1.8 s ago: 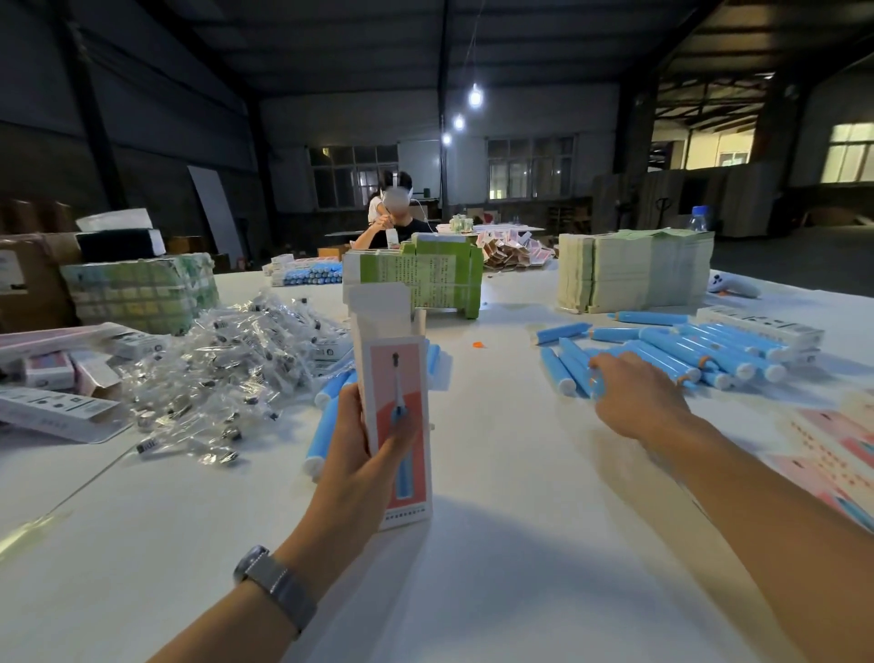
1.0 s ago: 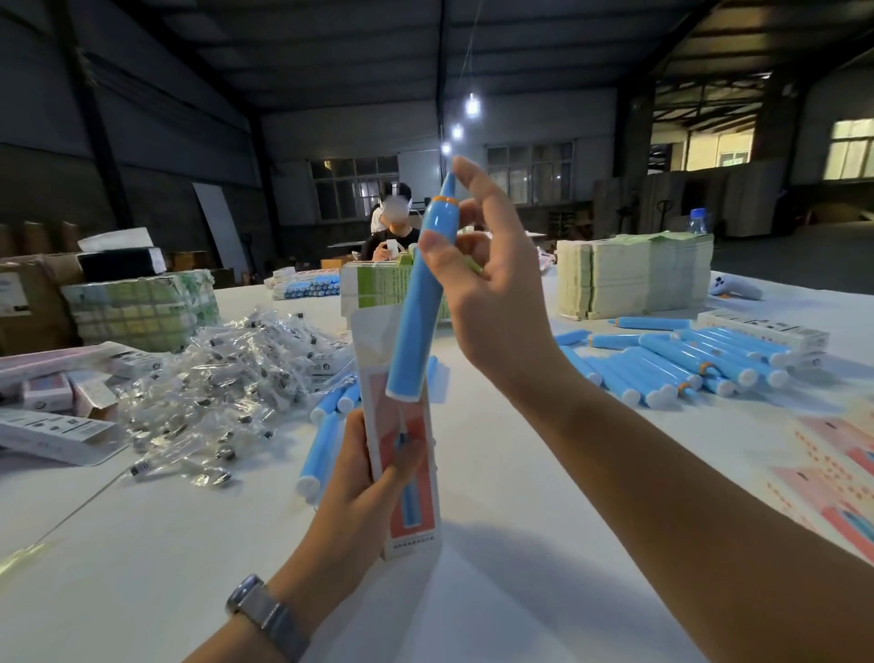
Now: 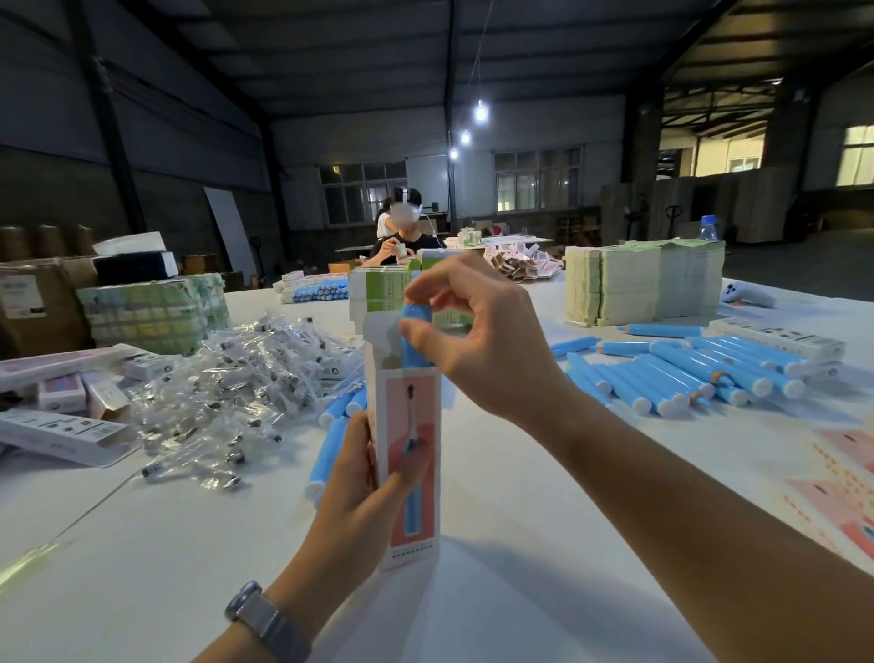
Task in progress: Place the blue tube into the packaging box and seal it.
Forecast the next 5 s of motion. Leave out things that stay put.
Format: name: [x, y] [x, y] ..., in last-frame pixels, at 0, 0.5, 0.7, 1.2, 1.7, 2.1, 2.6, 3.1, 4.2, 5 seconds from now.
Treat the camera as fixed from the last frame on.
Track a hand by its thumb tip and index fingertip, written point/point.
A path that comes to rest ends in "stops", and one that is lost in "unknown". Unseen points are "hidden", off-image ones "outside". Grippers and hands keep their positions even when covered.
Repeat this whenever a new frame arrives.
white and pink toothbrush box: [407, 451] [379, 450] [361, 453] [167, 405] [259, 428] [343, 442] [348, 445] [344, 450] [333, 468] [342, 462]
brush head in clear wrapper: hidden hidden hidden hidden [292, 354] [394, 274] [358, 344] [328, 374] hidden hidden
left hand: [427, 447]/[414, 424] [398, 448]/[388, 407] [389, 443]/[361, 399] [195, 390]/[136, 395] [275, 387]/[239, 387] [361, 423]/[337, 402] [373, 423]/[338, 411] [367, 419]/[328, 410] [320, 400]/[294, 354] [328, 405]/[327, 370]
right hand: [404, 320]/[407, 292] [393, 344]/[395, 363] [353, 364]/[364, 371] [263, 433]/[249, 396] [282, 366]/[277, 379] [419, 252]/[439, 227] [355, 315]/[347, 294] [346, 372]/[329, 359] [338, 386]/[334, 325] [336, 370]/[335, 300]

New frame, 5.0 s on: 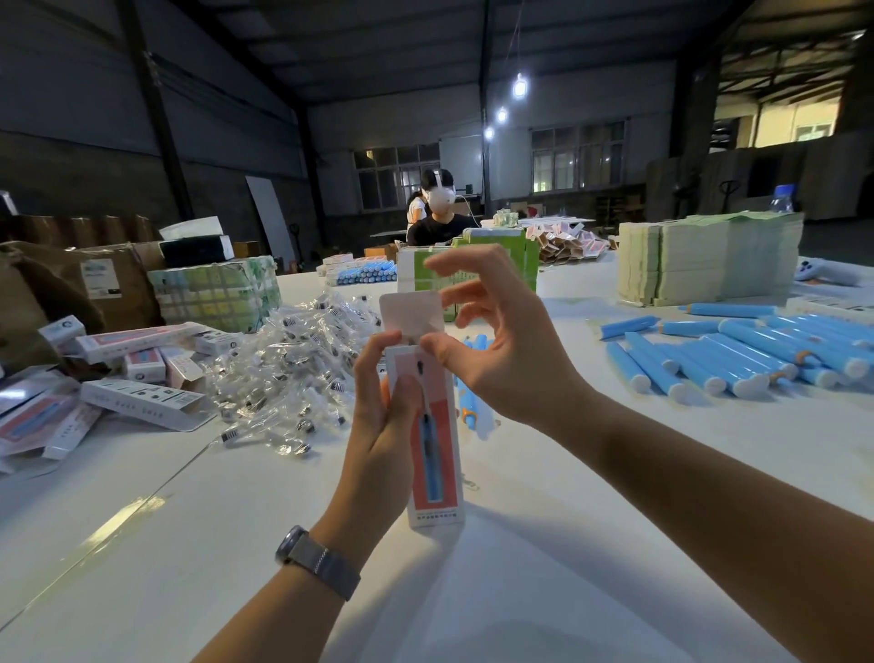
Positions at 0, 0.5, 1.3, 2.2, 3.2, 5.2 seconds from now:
white and pink toothbrush box: [429, 427] [432, 429] [431, 435] [435, 434] [439, 432] [572, 411]
left hand: [412, 373]/[411, 338] [412, 371]/[397, 340] [417, 374]/[404, 344] [423, 378]/[409, 336] [427, 377]/[414, 321] [422, 377]/[411, 331]
right hand: [421, 338]/[424, 267] [426, 347]/[416, 318] [410, 347]/[410, 338] [424, 345]/[430, 346] [437, 326]/[436, 342] [497, 338]/[521, 284]

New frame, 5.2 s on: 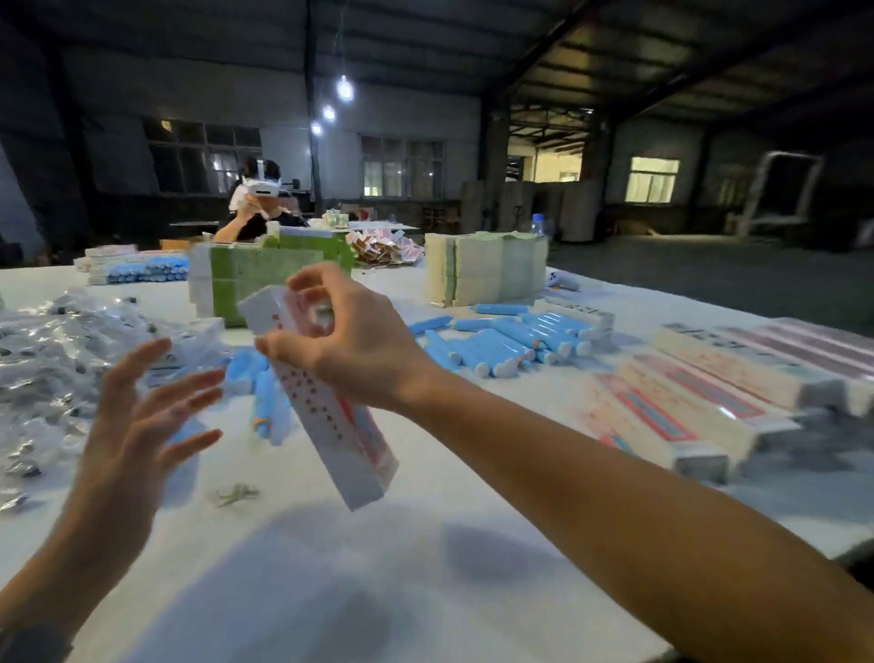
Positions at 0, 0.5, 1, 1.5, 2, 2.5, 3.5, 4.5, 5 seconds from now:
white and pink toothbrush box: [325, 403] [729, 389] [692, 389] hidden hidden hidden hidden hidden hidden
white and pink toothbrush box: outside outside outside outside outside outside [11, 432] [36, 430] [22, 434]
blue tube handle: [264, 402] [264, 402] [264, 402] [264, 402] [264, 402] [264, 402] [252, 391] [196, 291] [213, 239]
right hand: [255, 339]/[287, 284] [654, 352]/[687, 357] [463, 358]/[464, 351] [44, 369]/[23, 377] outside outside [233, 404]/[227, 384] [211, 236]/[220, 226] [261, 189]/[256, 178]

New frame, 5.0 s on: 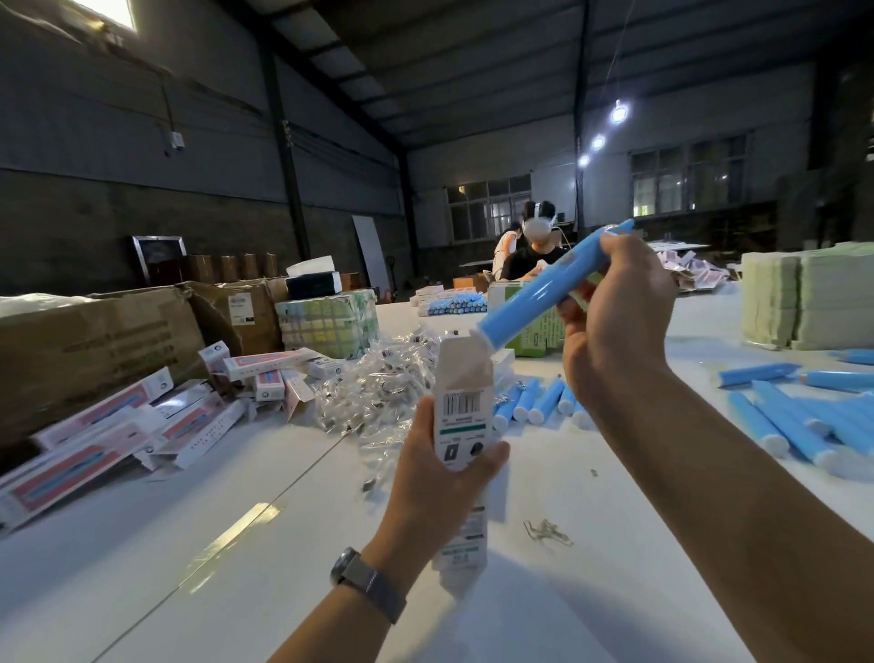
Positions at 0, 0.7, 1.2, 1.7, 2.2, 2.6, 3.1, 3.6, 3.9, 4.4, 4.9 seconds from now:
white and pink toothbrush box: [463, 458] [449, 461] [442, 463] [346, 422] [351, 415] [370, 413] [407, 416] [448, 458] [444, 460] [445, 464] [441, 468]
blue tube handle: [549, 288] [463, 354] [455, 361] hidden hidden hidden hidden hidden hidden hidden hidden
brush head in clear wrapper: hidden hidden hidden hidden [435, 483] [451, 453] [457, 328] [465, 336] [460, 353] [453, 366] hidden
left hand: [505, 441]/[470, 411] [429, 404]/[456, 400] [427, 404]/[450, 399] [354, 386]/[337, 390] [375, 393]/[357, 389] [395, 395]/[379, 394] [430, 402]/[410, 397] [433, 411]/[441, 403] [445, 413]/[447, 409] [461, 417]/[452, 419] [444, 407]/[448, 397]
right hand: [602, 238]/[599, 228] [449, 346]/[454, 314] [447, 359]/[455, 339] [428, 463]/[416, 436] [452, 500]/[451, 501] [454, 450]/[446, 446] [504, 284]/[482, 277] [480, 277]/[482, 262] [458, 301]/[464, 294] [441, 330]/[450, 327] [444, 372]/[454, 374]

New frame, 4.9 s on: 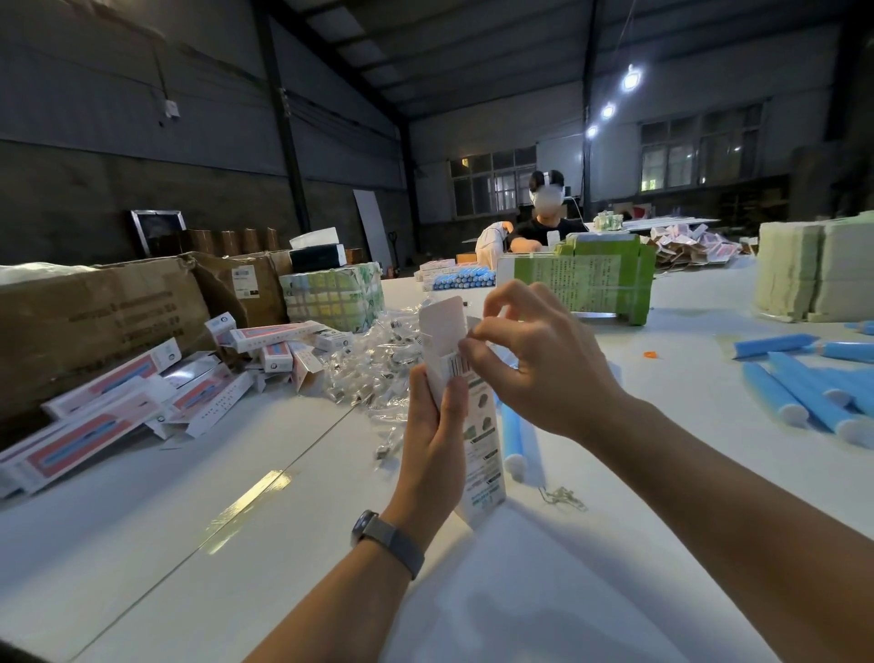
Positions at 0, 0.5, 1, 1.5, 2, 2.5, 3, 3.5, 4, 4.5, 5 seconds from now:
left hand: [462, 373]/[465, 363] [462, 373]/[474, 357] [462, 374]/[452, 339] [455, 367]/[458, 337] [456, 367]/[454, 335] [459, 370]/[445, 329] [460, 368]/[448, 340] [444, 358]/[446, 344] [447, 364]/[453, 342] [449, 362]/[452, 328] [451, 363]/[447, 317]
right hand: [463, 337]/[472, 340] [453, 341]/[454, 337] [468, 355]/[486, 326] [465, 351]/[479, 342] [463, 357]/[486, 345] [464, 356]/[470, 342] [465, 338]/[468, 344] [462, 347]/[466, 348] [463, 337]/[474, 347] [455, 348]/[466, 346] [461, 330]/[482, 344]

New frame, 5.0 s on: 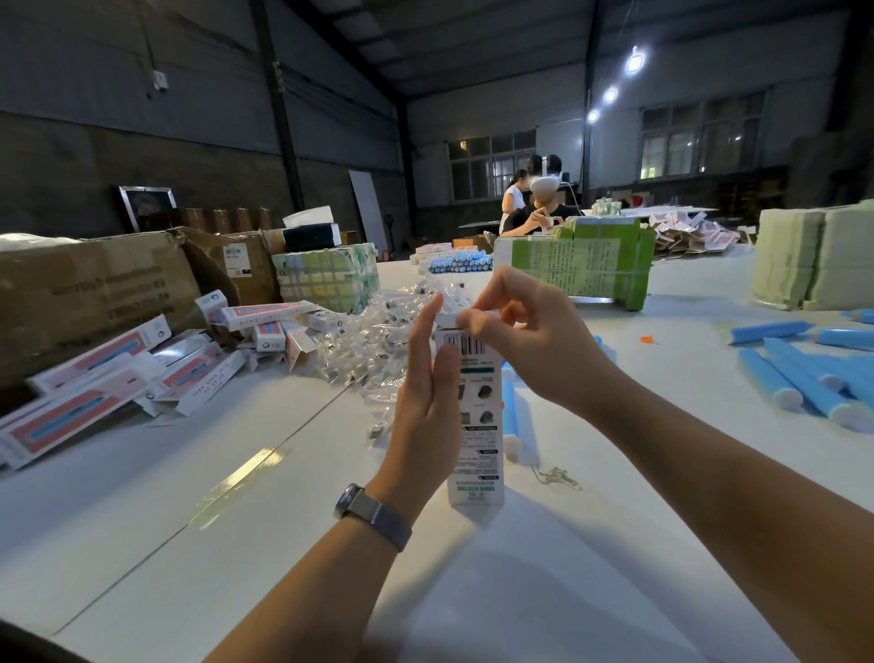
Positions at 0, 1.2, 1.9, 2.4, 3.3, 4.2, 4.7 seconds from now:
white and pink toothbrush box: [474, 417] [472, 420] [513, 395] [862, 445] outside hidden hidden
left hand: [448, 339]/[445, 292] [441, 340]/[448, 328] [470, 403]/[457, 305] unknown
right hand: [459, 306]/[481, 320] [457, 337]/[465, 329] [480, 328]/[500, 280] unknown

